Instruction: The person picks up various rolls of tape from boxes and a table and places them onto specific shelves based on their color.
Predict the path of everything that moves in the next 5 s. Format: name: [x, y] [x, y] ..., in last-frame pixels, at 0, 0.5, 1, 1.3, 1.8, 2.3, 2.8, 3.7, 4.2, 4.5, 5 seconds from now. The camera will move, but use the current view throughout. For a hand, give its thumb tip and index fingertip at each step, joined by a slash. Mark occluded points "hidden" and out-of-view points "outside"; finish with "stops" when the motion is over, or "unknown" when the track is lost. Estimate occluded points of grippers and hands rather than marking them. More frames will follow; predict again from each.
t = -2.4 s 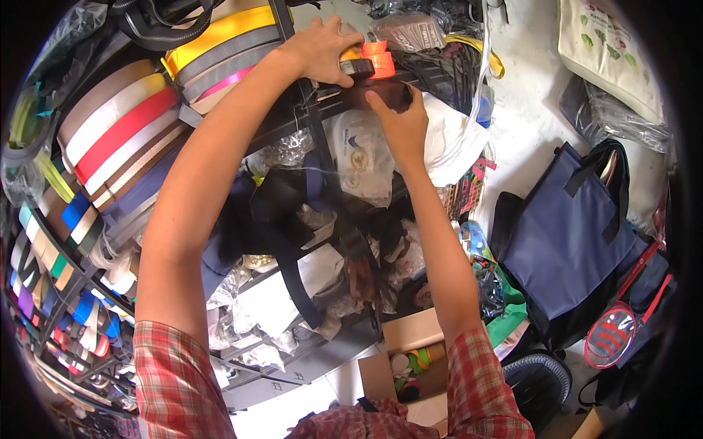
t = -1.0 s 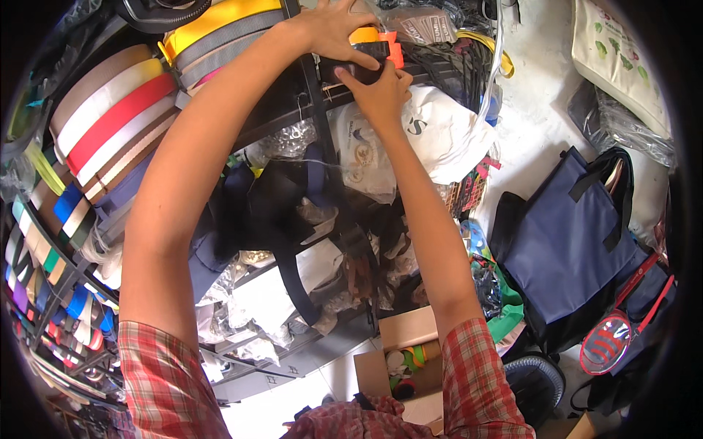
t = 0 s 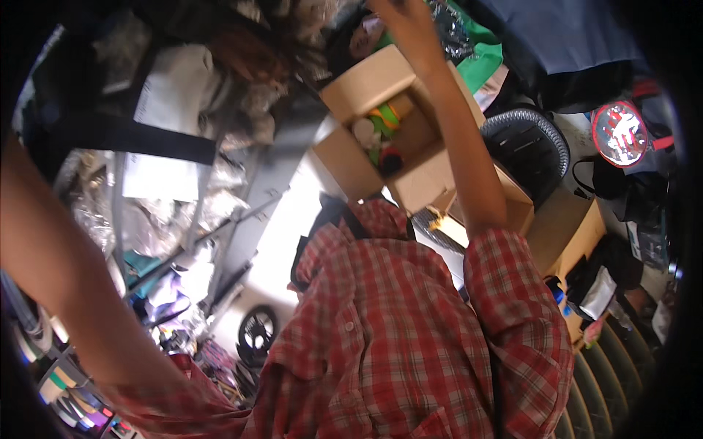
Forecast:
tan tape roll: [402, 105] [402, 105] [406, 106] [419, 107] [353, 184] [232, 303] [214, 305] [225, 326] [222, 313] [224, 313] [261, 291]
right hand: [367, 1]/outside [397, 117]/[411, 116] [399, 112]/[421, 110] [414, 113]/[429, 111] [373, 176]/[375, 150] [302, 270]/[297, 241] [287, 288]/[258, 268] [267, 288]/[260, 264] [255, 282]/[254, 262] [261, 287]/[260, 270] [284, 264]/[303, 242]

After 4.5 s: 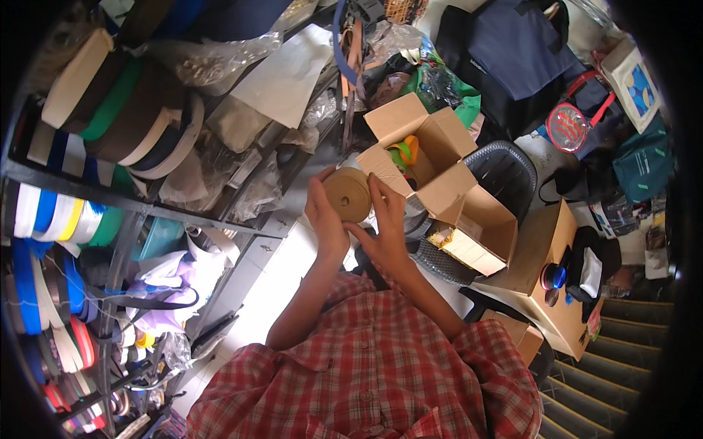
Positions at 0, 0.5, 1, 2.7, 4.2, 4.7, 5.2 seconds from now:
tan tape roll: [347, 196] [391, 173] hidden hidden hidden hidden hidden
orange-yellow tape roll: [411, 148] [411, 148] [411, 148] [411, 148] [414, 141] [354, 239] [341, 322]
left hand: [310, 180]/[332, 170] [358, 163]/[370, 153] [357, 140]/[362, 141] [360, 170]/[364, 170] [403, 156]/[396, 147] [335, 242]/[331, 228] [341, 319]/[312, 304]
right hand: [345, 227]/[373, 178] [378, 195]/[410, 158] unknown

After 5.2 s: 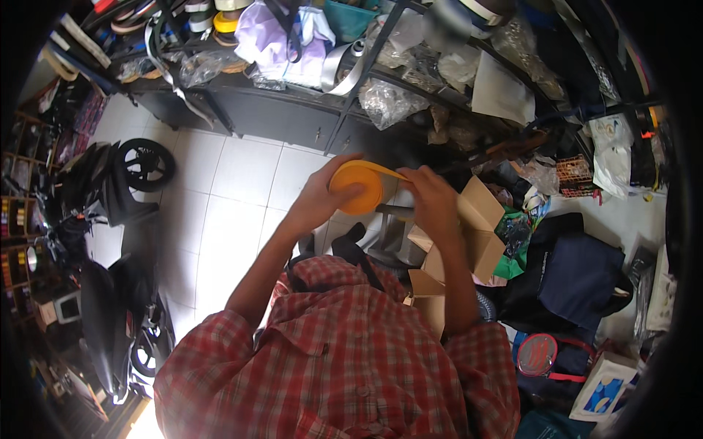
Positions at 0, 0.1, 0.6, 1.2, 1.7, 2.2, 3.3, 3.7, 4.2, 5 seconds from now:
orange-yellow tape roll: [356, 188] [350, 198] [358, 186] [388, 215] [397, 202] [426, 187] [494, 176] [492, 167] [446, 146] [433, 121]
left hand: [360, 185]/[359, 156] [354, 193]/[357, 163] [348, 175]/[350, 163] [375, 239]/[371, 171] [381, 222]/[394, 176] [431, 185]/[430, 167] [498, 163]/[486, 162] [494, 166]/[491, 155] [459, 146]/[448, 143] [441, 117]/[435, 121]
right hand: [406, 184]/[404, 169] [421, 184]/[417, 171] [366, 221]/[377, 198] [378, 237]/[407, 205] [371, 223]/[403, 185] [401, 212]/[441, 172] [481, 188]/[504, 175] [481, 182]/[492, 168] [449, 162]/[458, 148] [430, 141]/[450, 131]

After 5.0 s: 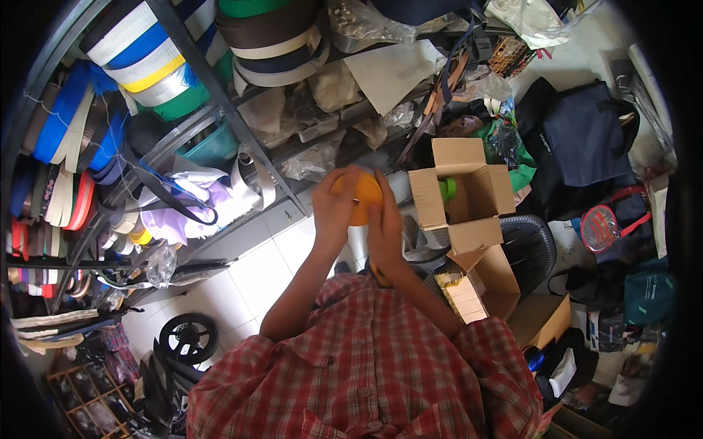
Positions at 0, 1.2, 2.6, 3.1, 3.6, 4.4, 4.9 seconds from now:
orange-yellow tape roll: [357, 198] [394, 201] [515, 103] hidden hidden hidden hidden
left hand: [360, 174]/[360, 175] [393, 173]/[397, 173] [506, 88]/[498, 81] [474, 108]/[460, 101] [445, 137]/[441, 137] [448, 152]/[445, 155] [439, 199]/[439, 203]
right hand: [370, 203]/[379, 174] [409, 192]/[411, 172] [513, 115]/[533, 95] unknown

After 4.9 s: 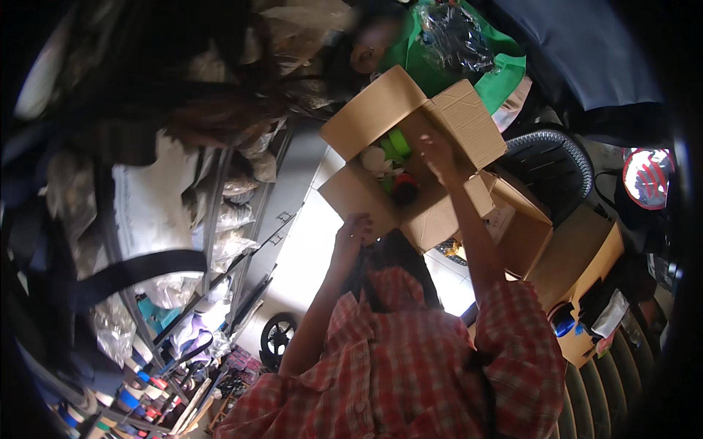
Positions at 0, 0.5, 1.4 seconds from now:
lime green tape roll: [399, 143] [405, 135] [254, 382]
left hand: [360, 223]/[367, 217] [364, 250]/[366, 245] [258, 384]/[225, 384]
right hand: [415, 138]/[420, 135] [399, 142]/[410, 137] [277, 381]/[244, 369]

